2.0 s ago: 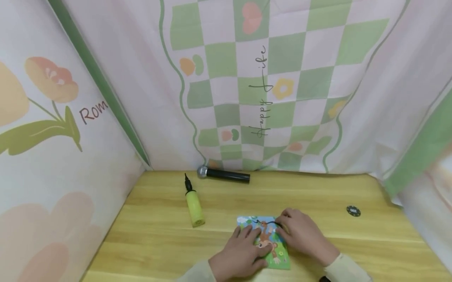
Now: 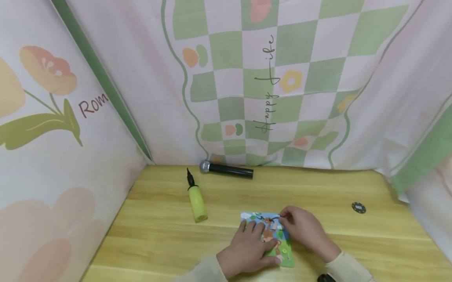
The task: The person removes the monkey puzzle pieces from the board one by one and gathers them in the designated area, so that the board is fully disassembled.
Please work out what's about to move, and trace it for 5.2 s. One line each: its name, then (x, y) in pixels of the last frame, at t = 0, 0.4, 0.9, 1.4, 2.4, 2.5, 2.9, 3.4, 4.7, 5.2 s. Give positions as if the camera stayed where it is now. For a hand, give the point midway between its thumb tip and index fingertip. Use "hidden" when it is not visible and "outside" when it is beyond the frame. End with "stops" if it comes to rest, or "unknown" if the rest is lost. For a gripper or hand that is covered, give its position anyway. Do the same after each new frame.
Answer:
blue puzzle piece with curved branch: (276, 221) (280, 219) (338, 225) (341, 226) stops
blue puzzle piece with monkey tail: (264, 219) (264, 219) (264, 219) (264, 219) (264, 219) (264, 219) (264, 219) (263, 219) (267, 218) (309, 219)
left hand: (290, 250) (290, 251) (289, 252) (290, 251) (283, 250) (283, 249) (266, 229) stops
right hand: (289, 218) (296, 213) (349, 216) (351, 215) (276, 221) (276, 221) (276, 222) (276, 221) (284, 214) (324, 215)

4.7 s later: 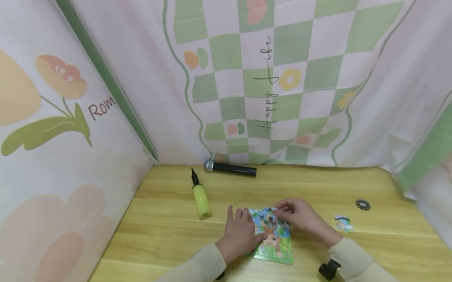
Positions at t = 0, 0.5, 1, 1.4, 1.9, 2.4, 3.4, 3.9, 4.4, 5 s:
blue puzzle piece with monkey tail: (268, 215) (310, 216) (317, 222) stops
puzzle piece with sky and leaves: (254, 215) (254, 215) (254, 215) (254, 215) (254, 215) (254, 215) (249, 216) (262, 215) (294, 223) (291, 224)
left hand: (267, 227) (266, 227) (267, 226) (266, 226) (260, 224) (259, 222) (257, 223) (258, 223) (258, 223) (262, 224)
right hand: (286, 211) (326, 212) (332, 217) (327, 214) (296, 215) (264, 219) (261, 212) (278, 209) (309, 215) (301, 216)

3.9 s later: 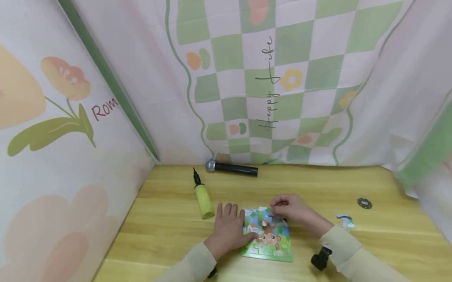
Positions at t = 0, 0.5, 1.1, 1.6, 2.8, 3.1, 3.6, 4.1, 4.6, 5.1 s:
puzzle piece with sky and leaves: (265, 214) (297, 222) (294, 222) hidden hidden hidden hidden (294, 222) stops
puzzle piece with monkey eye and bush: (281, 233) (281, 233) (281, 233) (281, 233) (275, 231) (276, 230) (284, 224) (349, 247) (357, 249) (357, 252)
left hand: (260, 222) (260, 222) (264, 223) (278, 235) stops
right hand: (280, 208) (311, 214) (303, 215) (288, 228) (286, 226) (287, 227) (299, 219) (361, 237) (369, 243) (353, 232)

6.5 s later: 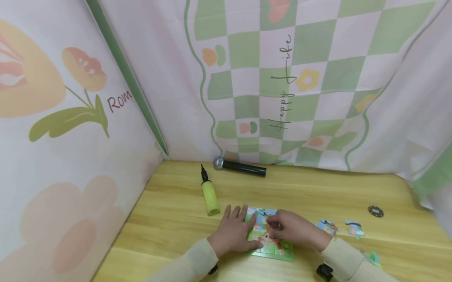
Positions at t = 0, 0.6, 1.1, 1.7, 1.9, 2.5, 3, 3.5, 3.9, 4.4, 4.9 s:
puzzle piece with monkey face: (266, 231) (267, 230) (270, 227) (328, 249) (338, 255) stops
right hand: (277, 230) (275, 225) (277, 219) (335, 236) (347, 243) (347, 244) (340, 237) (311, 229) (288, 226) (269, 226) (263, 225)

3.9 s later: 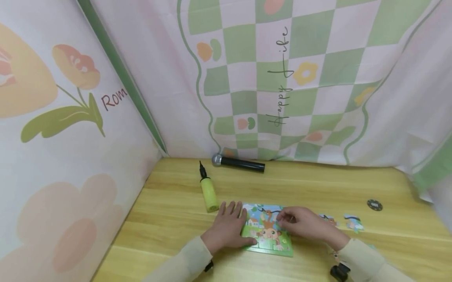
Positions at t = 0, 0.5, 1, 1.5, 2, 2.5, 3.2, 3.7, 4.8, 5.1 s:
green puzzle piece with white house: (252, 226) (252, 226) (250, 226) (252, 223) (282, 233) (307, 244) stops
right hand: (287, 222) (268, 223) (262, 222) (263, 221) (294, 226) (318, 238) (320, 235) (305, 230) (286, 236) (286, 236)

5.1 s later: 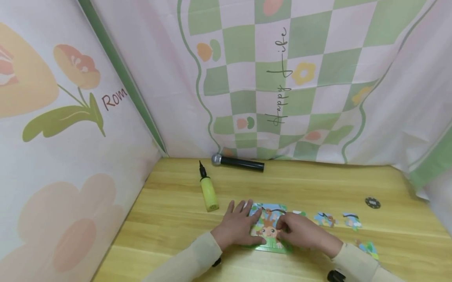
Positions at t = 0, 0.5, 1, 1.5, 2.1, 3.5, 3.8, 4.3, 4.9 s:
green corner puzzle piece: (282, 244) (288, 237) (374, 274) (380, 276) stops
right hand: (286, 234) (293, 226) (376, 259) (383, 268) (373, 259) (276, 234) (277, 236) stops

